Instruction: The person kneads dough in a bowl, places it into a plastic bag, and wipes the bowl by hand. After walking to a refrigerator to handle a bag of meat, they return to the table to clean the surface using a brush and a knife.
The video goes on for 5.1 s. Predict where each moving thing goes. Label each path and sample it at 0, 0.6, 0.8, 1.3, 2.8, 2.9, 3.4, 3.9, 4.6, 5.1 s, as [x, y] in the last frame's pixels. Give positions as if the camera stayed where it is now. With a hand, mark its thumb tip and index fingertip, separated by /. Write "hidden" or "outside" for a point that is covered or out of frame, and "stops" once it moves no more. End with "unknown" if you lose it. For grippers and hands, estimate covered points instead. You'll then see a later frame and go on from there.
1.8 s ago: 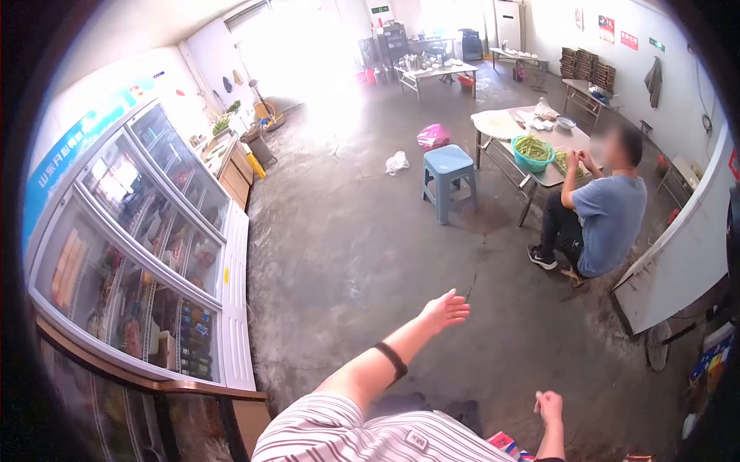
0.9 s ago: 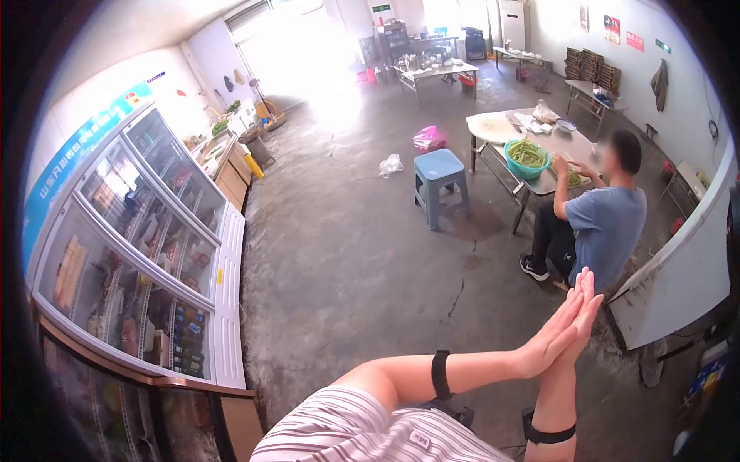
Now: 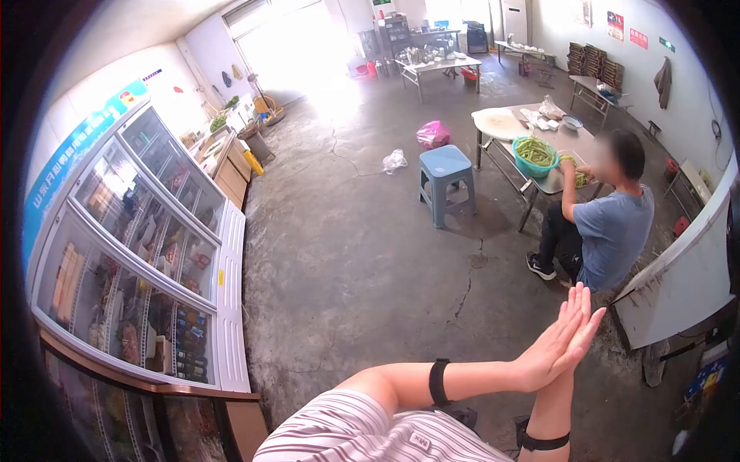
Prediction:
left hand: [579, 351]/[582, 309] [577, 349]/[590, 308] [568, 323]/[572, 289] [547, 293]/[545, 284] unknown
right hand: [605, 312]/[586, 285] [591, 330]/[593, 296] [581, 322]/[569, 289] [559, 320]/[554, 300] unknown

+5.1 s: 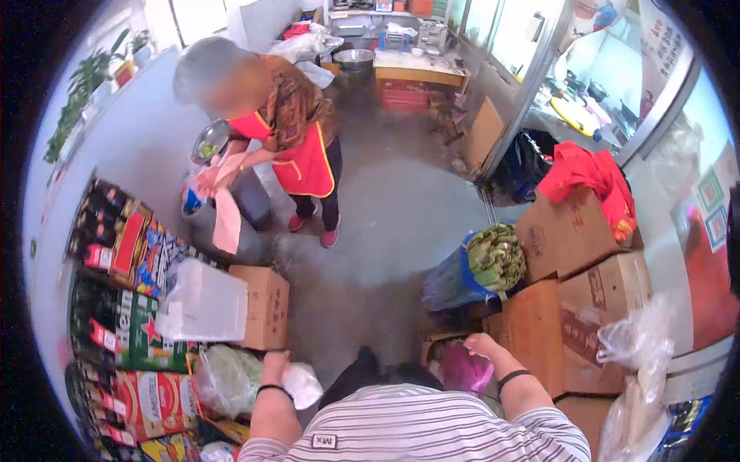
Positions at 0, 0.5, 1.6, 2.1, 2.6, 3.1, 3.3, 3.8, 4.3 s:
long flat wooden stick: hidden [434, 64] [434, 64] [434, 64] [434, 64] [429, 66] [428, 64] [447, 70] [448, 70]
cleaver with black and yellow handle: hidden hidden [433, 60] [433, 60] [433, 60] [433, 60] [433, 60] [433, 61] [415, 61]
left hand: [288, 359]/[284, 360] [359, 184]/[360, 182] [364, 115]/[365, 115] [361, 104]/[359, 105] [379, 51]/[376, 51] [423, 65]/[421, 65] [431, 68]/[427, 68] [434, 67]/[429, 65] [412, 64]/[410, 64]
right hand: [467, 349]/[469, 347] [475, 257]/[475, 257] [471, 129]/[472, 130] [444, 71]/[446, 73] [459, 60]/[461, 61] [445, 69]/[445, 68] [445, 67]/[445, 67] [454, 72]/[455, 74] [453, 73]/[453, 75]

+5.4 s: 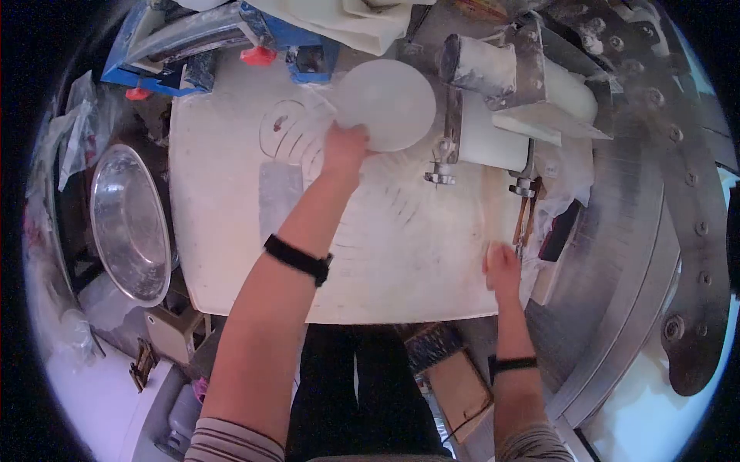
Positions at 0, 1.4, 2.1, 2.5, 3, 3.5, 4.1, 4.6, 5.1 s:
long flat wooden stick: [495, 208] [428, 203] [479, 230] [432, 229] [436, 219] [443, 203] [441, 233] stops
small white bowl: [385, 105] [235, 159] stops
red hand brush: hidden hidden hidden hidden hidden hidden [161, 25] [171, 12] [110, 44]
left hand: [366, 129]/[357, 117] [229, 214]/[201, 201] [302, 295]/[285, 264] [352, 297]/[345, 262] [355, 296]/[366, 263] [194, 204]/[172, 182] [150, 110]/[143, 103] [178, 60]/[169, 53] [123, 103]/[131, 103]
right hand: [492, 248]/[488, 257] [458, 290]/[454, 286] [465, 299]/[459, 309] [450, 315]/[446, 321] [436, 318]/[431, 331] [401, 277]/[408, 249] outside outside outside

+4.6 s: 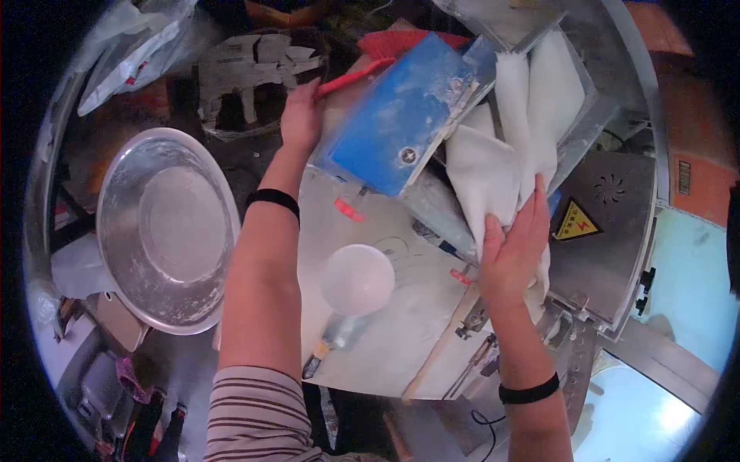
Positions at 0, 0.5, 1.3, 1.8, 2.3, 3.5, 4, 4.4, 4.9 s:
long flat wooden stick: [442, 343] [442, 343] [442, 343] [442, 343] [425, 357] [370, 351] [372, 351] [365, 350] [352, 346]
red hand brush: [376, 58] [339, 56] [458, 390] [461, 386] [467, 388] [468, 332] [458, 320] [452, 317] [450, 300]
left hand: [321, 101]/[317, 80] [266, 130]/[270, 134] [387, 458]/[387, 444] [417, 392]/[418, 381] [415, 376]/[419, 364] [352, 395]/[351, 393] [348, 395]/[348, 392] [341, 393]/[342, 390] [325, 391]/[325, 388]
right hand: [492, 217]/[536, 187] [495, 219]/[539, 189] [419, 429]/[420, 415] [428, 409]/[422, 409] [434, 397]/[429, 396] [457, 334]/[450, 341] [437, 332]/[431, 339] [435, 330]/[428, 340] [443, 309]/[429, 321]

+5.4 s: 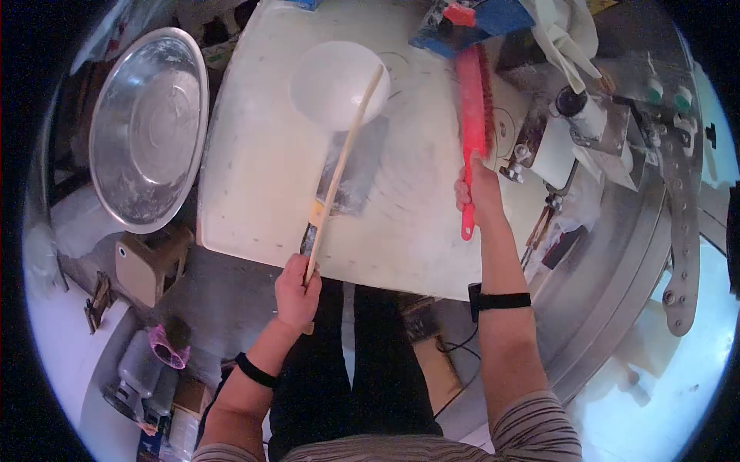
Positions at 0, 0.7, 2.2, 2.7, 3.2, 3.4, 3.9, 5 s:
long flat wooden stick: [335, 182] [362, 179] [428, 218] [466, 249] [504, 254] stops
cleaver with black and yellow handle: [348, 179] [348, 179] [348, 179] [348, 179] [348, 179] [348, 179] [348, 179] [345, 200]
small white bowl: [339, 85] [339, 85] [339, 85] [339, 85] [339, 85] [340, 85] [312, 64] [346, 52]
red hand brush: [474, 125] [460, 172] [464, 248] [505, 262] [477, 167] [455, 130] [435, 110] [469, 155]
left hand: [315, 271]/[312, 268] [333, 271]/[332, 267] [374, 284]/[373, 280] [437, 276]/[438, 262] [330, 155]/[318, 146] [330, 110]/[321, 105] [298, 92]/[293, 76] [329, 257]/[332, 248]
right hand: [480, 156]/[467, 184] [480, 219]/[478, 248] [453, 291]/[436, 310] [477, 308]/[458, 322] [471, 228]/[470, 231] [464, 183]/[461, 190] [466, 160]/[468, 174] [480, 198]/[477, 208]

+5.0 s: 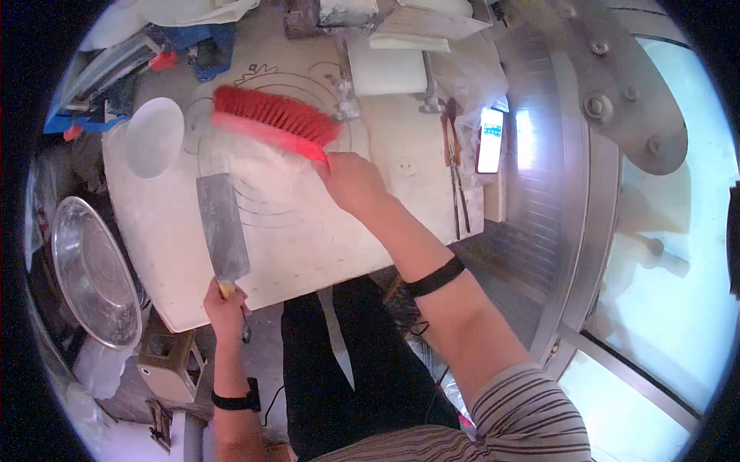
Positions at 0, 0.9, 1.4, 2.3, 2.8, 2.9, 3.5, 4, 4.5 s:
cleaver with black and yellow handle: [225, 240] [186, 295] [204, 272] [236, 192] [311, 213] [311, 215] [222, 235] [145, 196] [225, 263]
red hand brush: [286, 133] [259, 236] [302, 204] [368, 181] [340, 220] [336, 222] [365, 206] [361, 201] [315, 200]
left hand: [239, 293]/[236, 284] [222, 323]/[215, 321] [239, 315]/[231, 309] [236, 219]/[241, 233] [306, 242]/[289, 246] [312, 244]/[298, 251] [215, 267]/[228, 290] [122, 225]/[139, 231] [243, 304]/[240, 302]
right hand: [322, 162]/[335, 171] [290, 260]/[306, 284] [333, 237]/[341, 263] [386, 235]/[390, 254] [343, 268]/[335, 288] [339, 270]/[331, 291] [381, 266]/[376, 289] [384, 254]/[386, 274] [361, 226]/[375, 246]

